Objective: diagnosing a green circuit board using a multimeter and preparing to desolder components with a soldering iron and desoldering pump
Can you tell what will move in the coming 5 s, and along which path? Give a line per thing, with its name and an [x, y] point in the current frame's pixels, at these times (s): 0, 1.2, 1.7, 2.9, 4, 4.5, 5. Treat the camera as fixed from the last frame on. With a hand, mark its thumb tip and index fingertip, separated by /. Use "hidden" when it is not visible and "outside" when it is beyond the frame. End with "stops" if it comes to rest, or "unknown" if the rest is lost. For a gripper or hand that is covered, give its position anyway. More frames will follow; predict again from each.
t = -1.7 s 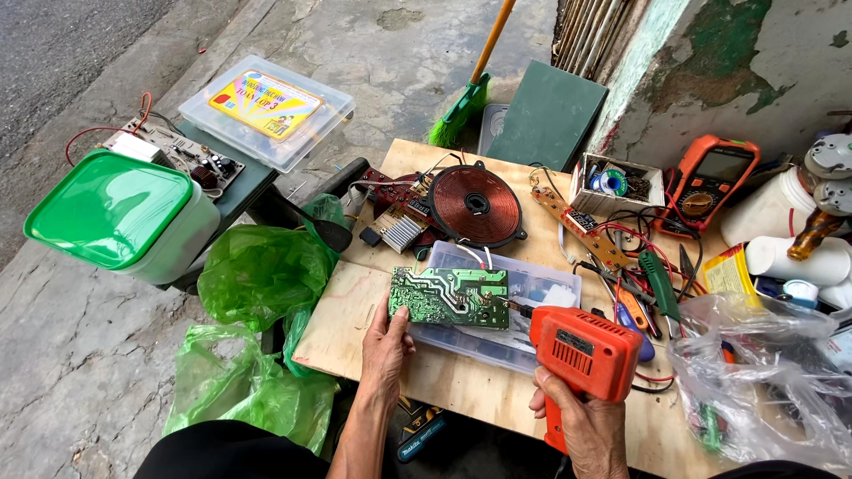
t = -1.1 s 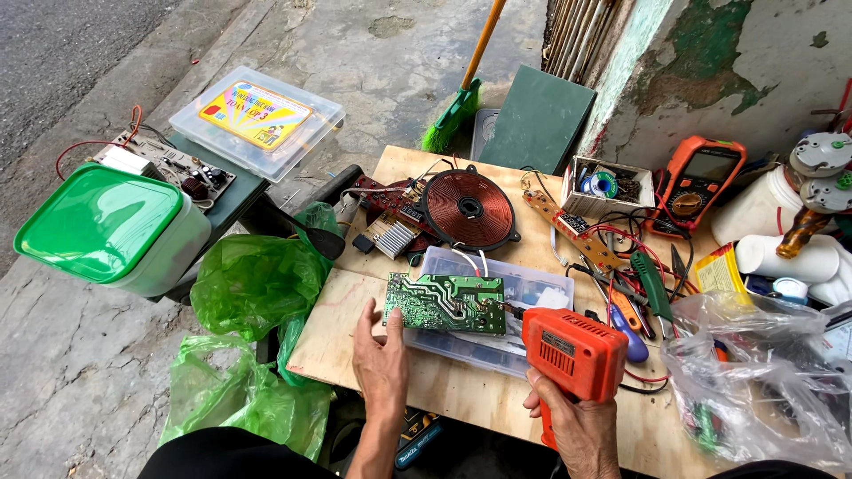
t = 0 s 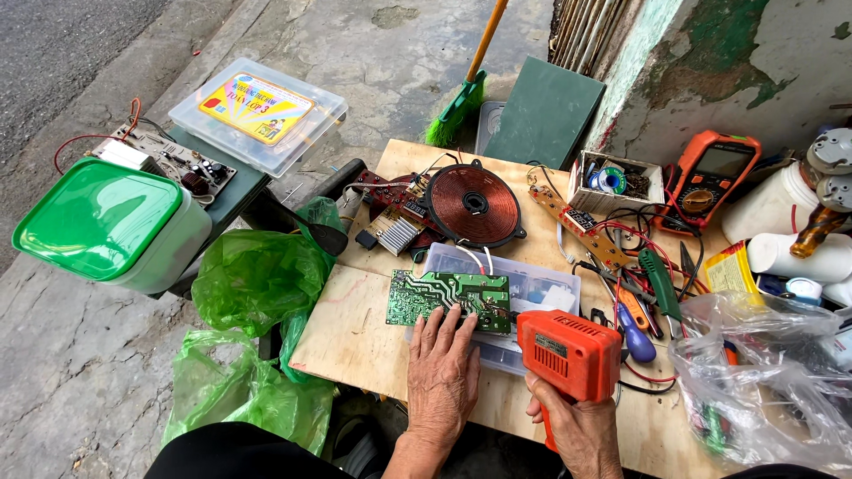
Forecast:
orange soldering gun: [567, 355] [567, 359] [562, 355] [583, 356] [570, 355] [568, 355] [587, 352]

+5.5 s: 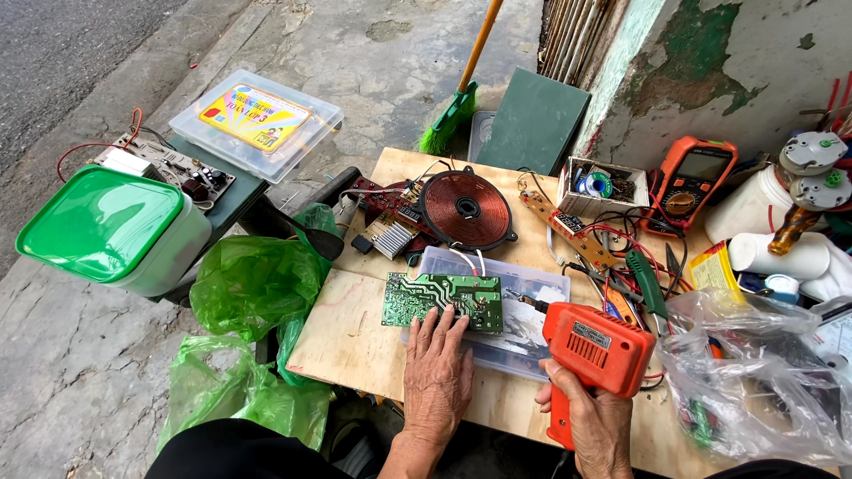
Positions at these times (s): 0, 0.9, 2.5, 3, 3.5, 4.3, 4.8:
orange soldering gun: [595, 350] [598, 352] [546, 318] [537, 321] stops
left hand: [464, 353]/[467, 318] [470, 352]/[471, 322] [464, 347]/[463, 318] [465, 343]/[458, 323] [557, 313]/[566, 303] [669, 184]/[698, 137] [656, 184]/[693, 142]
right hand: [554, 362]/[546, 362] [556, 364]/[552, 359] [571, 347]/[578, 297] [610, 294]/[603, 273] [693, 213]/[684, 221] [685, 220]/[687, 218] [677, 211]/[678, 220]

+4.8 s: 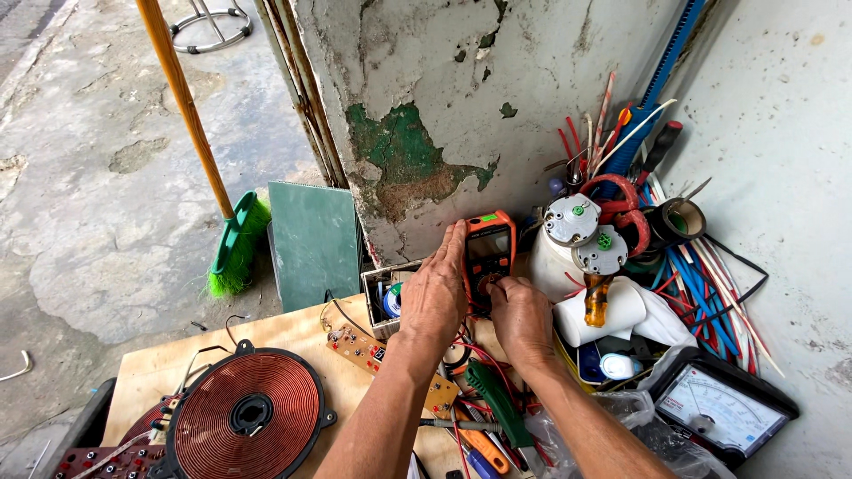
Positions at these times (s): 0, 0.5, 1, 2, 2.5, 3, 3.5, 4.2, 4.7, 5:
left hand: [448, 284]/[461, 225] [442, 284]/[462, 225] [436, 285]/[462, 223] [442, 284]/[462, 224] [442, 285]/[463, 224] [442, 286]/[463, 225] [411, 337]/[435, 294] [424, 352]/[424, 358] [449, 324]/[456, 288] [463, 321]/[466, 292]
right hand: [489, 286]/[495, 292] [489, 291]/[498, 286] [495, 292]/[494, 281] [489, 283]/[491, 286] [491, 288]/[488, 291] [492, 286]/[487, 290] [508, 342]/[505, 337] [507, 380]/[503, 371] [446, 471]/outside [476, 321]/[501, 311]

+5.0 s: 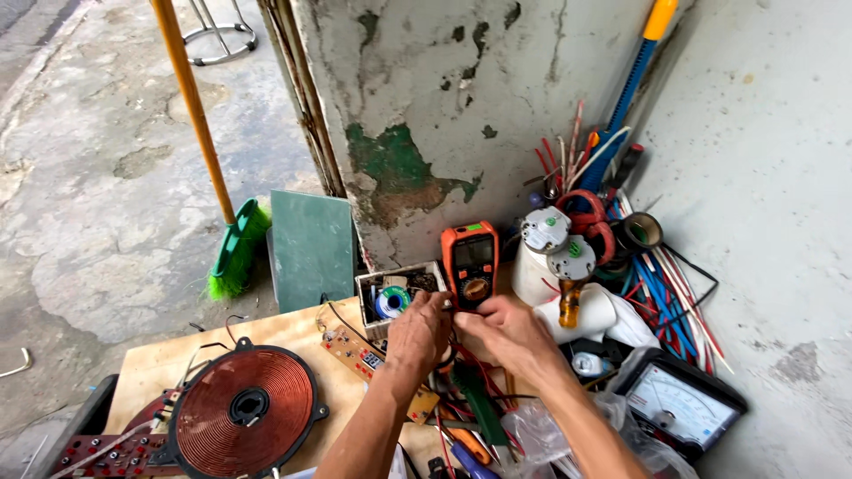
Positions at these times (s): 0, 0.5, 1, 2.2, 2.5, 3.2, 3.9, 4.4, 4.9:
orange digital multimeter: [471, 266] [480, 259] [497, 162] outside hidden [240, 283] [185, 418] [96, 325] outside
left hand: [448, 326]/[452, 299] [443, 328]/[422, 286] [511, 289]/[466, 262] [76, 124]/[126, 161] unknown
right hand: [456, 322]/[481, 314] [447, 281]/[510, 243] [411, 254]/[543, 80] [445, 269]/[443, 274] outside [416, 273]/[437, 272] [520, 203]/[535, 218] unknown

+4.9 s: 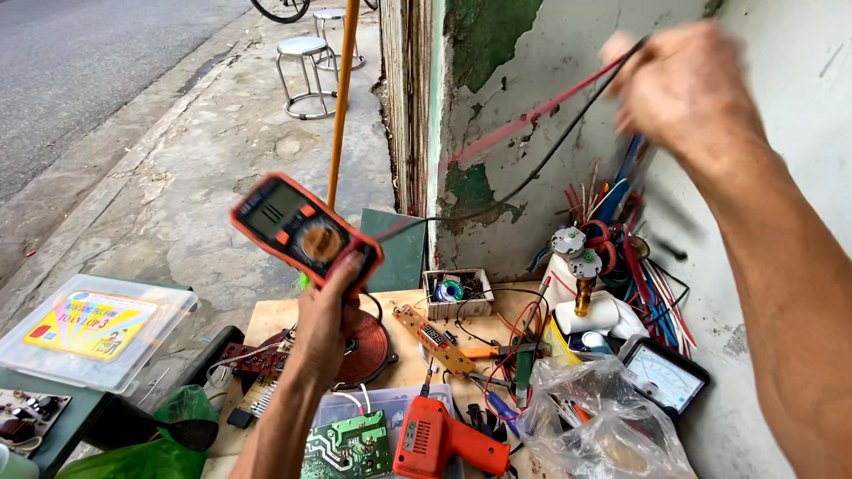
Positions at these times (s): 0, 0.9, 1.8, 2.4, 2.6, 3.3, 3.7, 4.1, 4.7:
orange digital multimeter: [306, 234] [407, 227] [485, 269] [528, 247] [511, 257] [523, 261] [526, 265] [525, 272] [516, 276]
left hand: [356, 261]/[355, 280] [465, 260]/[438, 255] [521, 297]/[508, 285] [507, 300]/[486, 274] [467, 325]/[462, 303] [437, 310]/[448, 295] [438, 312]/[447, 300] [456, 334]/[461, 326] [491, 356]/[510, 338]
right hand: [614, 68]/[602, 88] [521, 312]/[516, 297] [541, 314]/[550, 304] [503, 252]/[554, 212] [490, 269]/[536, 228] [496, 265]/[550, 240] [501, 268]/[552, 246] [501, 280]/[548, 252] [500, 277]/[542, 251]

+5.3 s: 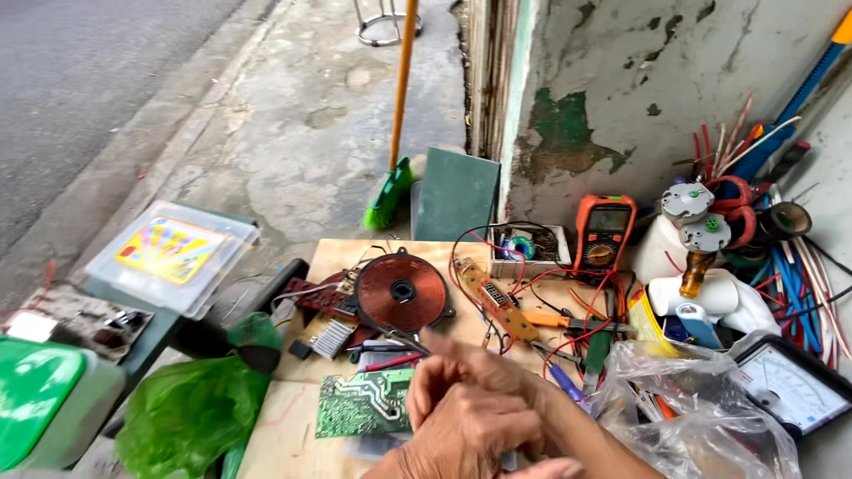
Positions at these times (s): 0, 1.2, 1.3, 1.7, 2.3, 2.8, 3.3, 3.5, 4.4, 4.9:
red test probe with lead: [393, 361] [393, 361] [393, 361] [393, 361] [389, 245] [434, 216] [332, 292] [398, 436] [433, 410] [442, 420]
black test probe with lead: [378, 349] [378, 349] [378, 349] [378, 349] hidden hidden hidden [384, 445] [295, 419] [313, 436]
left hand: [547, 459]/[534, 441] [308, 360]/[313, 413] [307, 355]/[316, 407] [355, 374]/[350, 372] [355, 358]/[348, 326] [430, 237]/[416, 244] [310, 304]/[310, 305] [376, 418]/[391, 402] [300, 415]/[288, 393] [254, 449]/[285, 428]
right hand: [418, 340]/[422, 414] [381, 319]/[401, 349] [381, 329]/[404, 353] [425, 381]/[433, 375] [442, 261]/[440, 263] [490, 267]/[478, 228] [747, 291]/[712, 275] [613, 463]/[593, 424] [403, 392]/[401, 375] [427, 398]/[414, 382]

